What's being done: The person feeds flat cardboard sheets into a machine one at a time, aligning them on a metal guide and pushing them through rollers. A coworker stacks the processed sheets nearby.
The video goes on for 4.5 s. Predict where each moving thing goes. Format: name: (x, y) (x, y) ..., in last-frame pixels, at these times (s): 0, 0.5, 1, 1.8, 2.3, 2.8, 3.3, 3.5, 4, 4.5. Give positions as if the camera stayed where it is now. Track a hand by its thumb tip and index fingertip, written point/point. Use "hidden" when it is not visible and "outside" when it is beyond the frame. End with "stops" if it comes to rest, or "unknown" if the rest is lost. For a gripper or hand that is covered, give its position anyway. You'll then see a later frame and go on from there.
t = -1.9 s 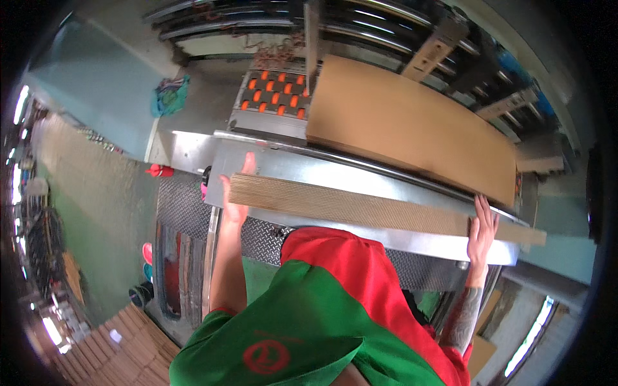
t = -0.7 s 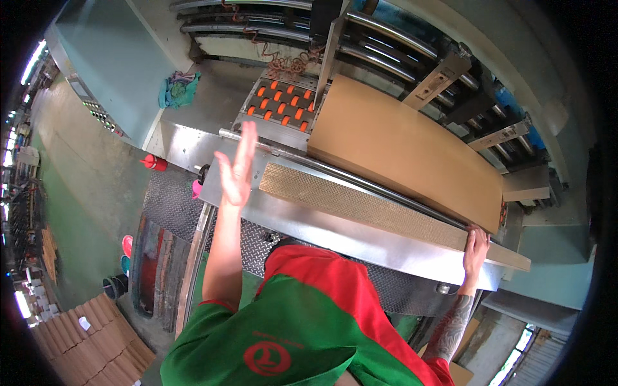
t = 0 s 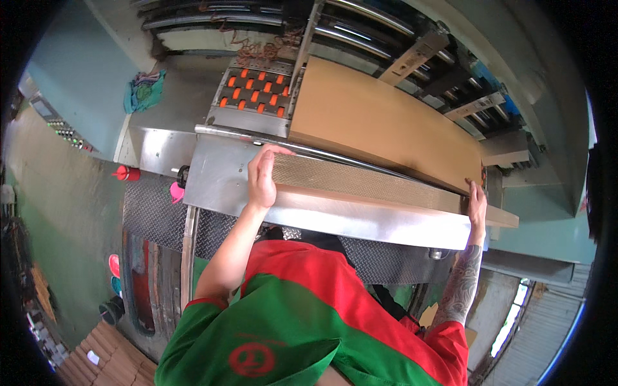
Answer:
left hand: (267, 151)/(289, 154) (266, 151)/(283, 152) (263, 148)/(278, 150) (267, 152)/(284, 151) (269, 154)/(284, 152) (311, 198)/(317, 155) (312, 185)/(321, 159) (305, 155)/(304, 139) (421, 222)/(437, 181) (407, 206)/(410, 172)
right hand: (475, 183)/(469, 179) (464, 182)/(462, 181) (461, 180)/(461, 181) (463, 182)/(462, 180) (463, 183)/(462, 180) (463, 185)/(462, 184) (463, 184)/(462, 182) (463, 183)/(462, 182) (462, 178)/(458, 182) (463, 182)/(458, 189)

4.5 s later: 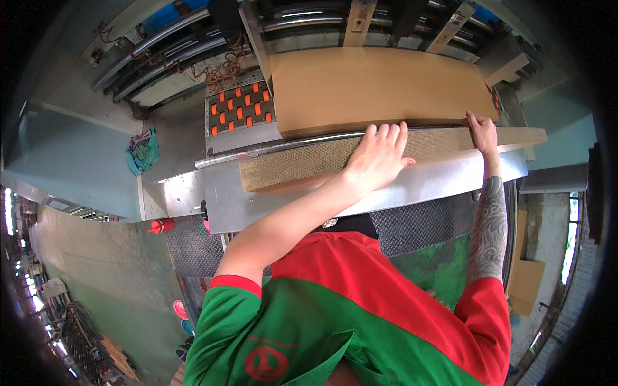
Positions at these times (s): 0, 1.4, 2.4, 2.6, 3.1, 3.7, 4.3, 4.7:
left hand: (410, 162)/(399, 125) (296, 182)/(286, 142) (195, 164)/(216, 144) (198, 164)/(215, 146) (223, 167)/(244, 154) (244, 170)/(258, 158) (245, 169)/(258, 157) (256, 170)/(257, 157)

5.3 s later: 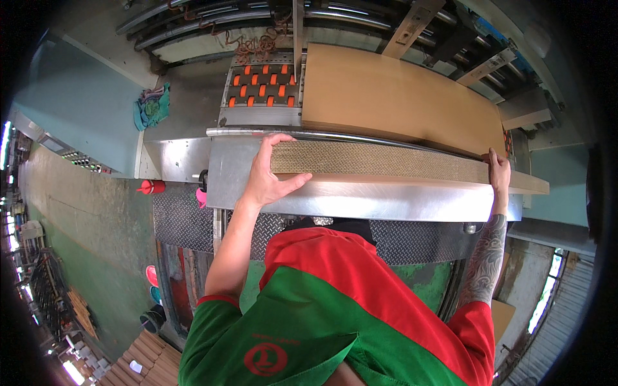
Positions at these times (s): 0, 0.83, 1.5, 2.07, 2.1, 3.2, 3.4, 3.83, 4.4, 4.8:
left hand: (308, 176)/(290, 139) (301, 169)/(285, 135) (297, 164)/(282, 137) (328, 176)/(286, 139) (328, 174)/(288, 138) (290, 159)/(284, 145) (288, 160)/(282, 143) (307, 166)/(281, 143) (301, 166)/(273, 130) (300, 159)/(287, 140)

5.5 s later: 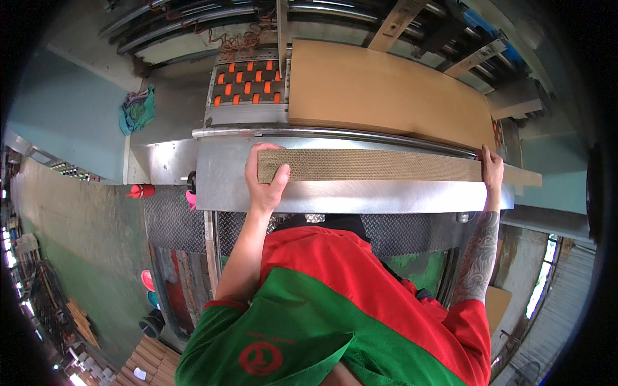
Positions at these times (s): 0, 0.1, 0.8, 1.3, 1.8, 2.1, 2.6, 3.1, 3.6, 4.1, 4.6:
stack of brown cardboard sheets: (401, 165) (400, 166) (400, 167) (413, 167) (431, 168) (433, 167) (446, 166) (460, 157) (430, 141) (413, 150) (418, 141)
left hand: (290, 168)/(275, 149) (289, 179)/(273, 147) (244, 170)/(263, 156) (224, 169)/(229, 153) (218, 171)/(227, 155) (221, 167)/(228, 150) (189, 197)/(191, 159) (167, 183)/(163, 131) (178, 174)/(182, 137) (251, 175)/(249, 175) (277, 208)/(284, 201)
right hand: (484, 145)/(478, 154) (483, 145)/(478, 154) (482, 145)/(476, 152) (478, 141)/(473, 153) (431, 179)/(438, 147) (404, 186)/(415, 158) (479, 209)/(493, 158) (496, 194)/(490, 196) (446, 181)/(438, 163) (449, 192)/(434, 193) (456, 184)/(438, 189)

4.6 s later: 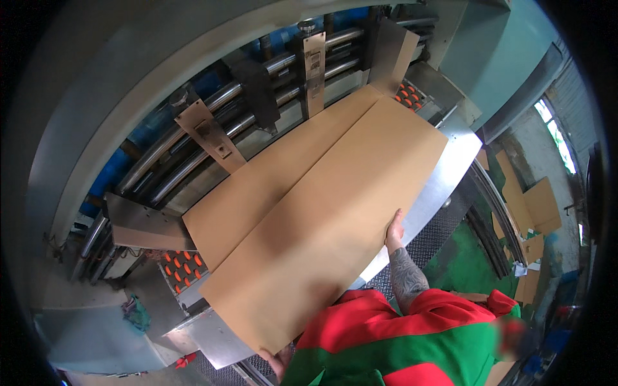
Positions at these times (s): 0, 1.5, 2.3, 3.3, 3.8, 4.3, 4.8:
stack of brown cardboard sheets: (330, 214) (283, 169) (283, 174) (311, 158) (319, 156) (319, 152) (308, 159)
left hand: (257, 352)/(263, 340) (226, 300)/(240, 292) (206, 282)/(216, 276) (252, 281)/(248, 279) (253, 274)/(245, 274) stops
right hand: (400, 208)/(391, 222) (372, 176)/(366, 186) (356, 169)/(354, 172) (376, 183)/(378, 181) (372, 182)/(374, 180) (368, 180)/(372, 181) (373, 185)/(371, 178)

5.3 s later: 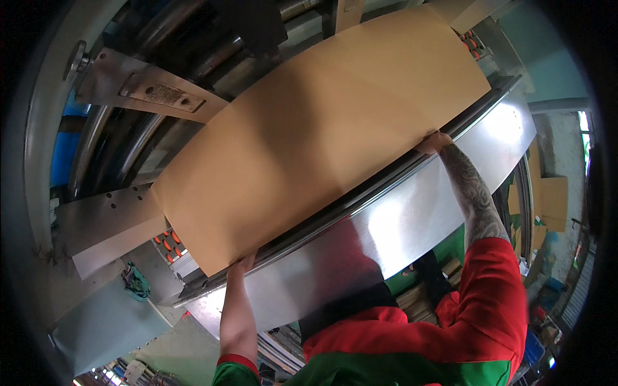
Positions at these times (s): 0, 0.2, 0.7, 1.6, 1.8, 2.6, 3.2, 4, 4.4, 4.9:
stack of brown cardboard sheets: (319, 130) (317, 132) (338, 126) (314, 210) stops
stack of brown cardboard sheets: hidden hidden hidden (547, 301) (547, 301) (547, 301) (396, 219) (374, 256) (361, 257) (341, 279)
left hand: (259, 246)/(249, 244) (258, 246)/(249, 244) (254, 250)/(246, 245) (251, 258)/(244, 248) (270, 287)/(255, 275) (257, 270)/(249, 243) (252, 221)/(243, 207) (230, 320)/(229, 303) (205, 352)/(202, 332) (205, 373)/(197, 354)
right hand: (409, 144)/(409, 137) (410, 143)/(411, 134) (413, 141)/(413, 134) (420, 155)/(431, 138) (385, 241)/(395, 218) (378, 303)/(382, 297) (388, 313)/(391, 309) (430, 276)/(420, 258) (433, 249)/(418, 227) (427, 219)/(409, 208)

